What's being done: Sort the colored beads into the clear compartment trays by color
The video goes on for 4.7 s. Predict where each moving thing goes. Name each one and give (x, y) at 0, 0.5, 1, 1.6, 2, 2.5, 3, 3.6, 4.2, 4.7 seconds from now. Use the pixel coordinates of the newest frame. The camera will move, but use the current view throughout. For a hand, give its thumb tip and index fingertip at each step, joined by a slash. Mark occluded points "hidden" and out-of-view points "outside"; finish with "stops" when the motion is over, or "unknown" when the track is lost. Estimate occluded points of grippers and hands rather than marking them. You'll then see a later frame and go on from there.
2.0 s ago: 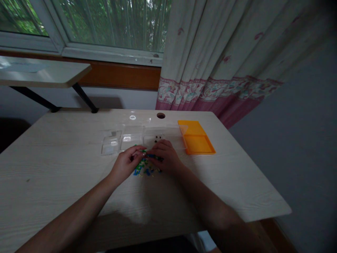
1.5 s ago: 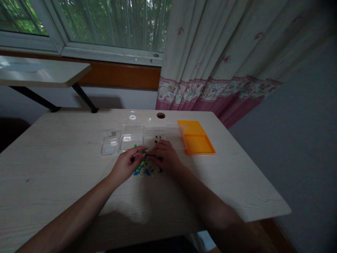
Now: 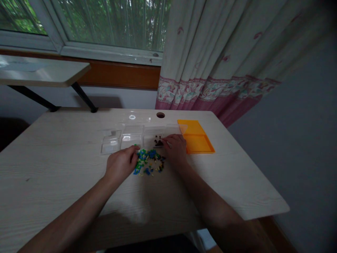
left hand: (136, 153)/(138, 150) (134, 154)/(136, 154) (134, 158)/(137, 156) (134, 159)/(138, 154) (137, 159)/(139, 155) (139, 157)/(139, 155) (140, 156)/(138, 155) (140, 152)/(139, 152) (143, 154)/(141, 156) (144, 155)/(141, 159)
right hand: (162, 140)/(162, 140) (163, 140)/(162, 140) (163, 140)/(162, 140) (163, 140)/(162, 140) (163, 140)/(162, 140) (162, 140)/(162, 140) (162, 140)/(161, 140) (155, 147)/(153, 146) (146, 159)/(144, 154) (146, 158)/(144, 156)

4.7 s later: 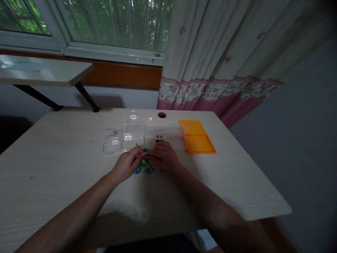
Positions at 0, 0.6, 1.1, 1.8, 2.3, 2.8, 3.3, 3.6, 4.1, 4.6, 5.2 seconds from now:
small black bead: (146, 154) (151, 147) (163, 140) hidden hidden hidden hidden hidden hidden hidden hidden
left hand: (145, 154)/(142, 158) (143, 152)/(143, 153) (143, 153)/(143, 151) (144, 157)/(146, 152) (144, 162)/(149, 156) (143, 160)/(145, 157) (146, 161)/(146, 157) stops
right hand: (147, 157)/(146, 155) (154, 148)/(153, 146) (164, 140)/(163, 139) (163, 140)/(162, 140) stops

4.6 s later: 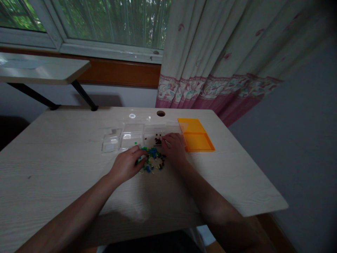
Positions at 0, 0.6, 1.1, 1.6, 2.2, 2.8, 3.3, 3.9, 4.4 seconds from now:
left hand: (145, 159)/(147, 156) (145, 159)/(147, 156) (145, 159)/(148, 157) (142, 157)/(145, 155) (143, 157)/(144, 156) (142, 156)/(143, 155) (145, 155)/(144, 155) (144, 157)/(144, 156) (143, 152)/(142, 154)

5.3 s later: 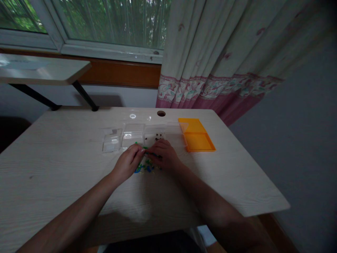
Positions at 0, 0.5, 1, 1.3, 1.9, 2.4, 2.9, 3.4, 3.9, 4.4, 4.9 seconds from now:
small black bead: (145, 150) (147, 153) (160, 139) (162, 138) hidden hidden hidden hidden hidden hidden hidden
left hand: (144, 150)/(143, 155) (144, 151)/(142, 158) (142, 149)/(143, 154) (143, 150)/(143, 156) (144, 152)/(143, 158) (149, 165)/(157, 157) (147, 161)/(151, 157) (143, 159)/(150, 156) (140, 156)/(144, 156) stops
right hand: (147, 156)/(145, 152) (147, 156)/(145, 156) (160, 139)/(160, 139) (162, 139)/(162, 139) (163, 138)/(162, 138) (163, 138)/(162, 139) (162, 139)/(161, 140) (156, 147)/(154, 145) (155, 156)/(154, 154) stops

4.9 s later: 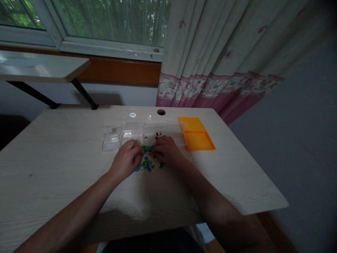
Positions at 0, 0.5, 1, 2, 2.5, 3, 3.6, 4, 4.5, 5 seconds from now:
small black bead: hidden (149, 151) (149, 151) (148, 151) (160, 137) hidden hidden hidden hidden hidden
left hand: (139, 153)/(143, 154) (145, 154)/(148, 150) (145, 154)/(147, 151) (146, 152)/(147, 151) (147, 157)/(149, 155) (150, 167)/(151, 165) (146, 163)/(152, 161) (148, 168)/(153, 166) (151, 166)/(152, 165) (149, 157)/(149, 157)
right hand: (153, 154)/(152, 153) (152, 152)/(151, 151) (151, 152)/(150, 151) (150, 152)/(149, 151) (162, 138)/(160, 137) (163, 137)/(163, 136) (162, 137)/(160, 136) (162, 137)/(160, 137) (162, 138)/(160, 137) (160, 139)/(158, 139)

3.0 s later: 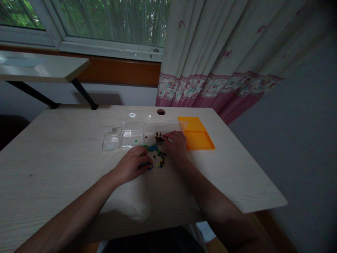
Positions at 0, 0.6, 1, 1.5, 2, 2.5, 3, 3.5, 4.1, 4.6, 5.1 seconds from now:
small black bead: hidden hidden hidden hidden (150, 155) (146, 149) (146, 150) (152, 143) (156, 139) hidden hidden
left hand: (150, 166)/(151, 164) (146, 162)/(152, 160) (148, 168)/(153, 165) (151, 166)/(152, 165) (149, 157)/(149, 157) (144, 149)/(143, 151) (145, 150)/(144, 153) (145, 149)/(145, 151) (145, 152)/(147, 151) stops
right hand: (163, 136)/(162, 136) (162, 137)/(160, 135) (162, 137)/(160, 136) (162, 137)/(160, 137) (160, 139)/(158, 138) (148, 154)/(146, 150) (148, 153)/(146, 152) (155, 144)/(153, 143) (159, 141)/(158, 140) (159, 155)/(155, 155) (154, 157)/(152, 157)

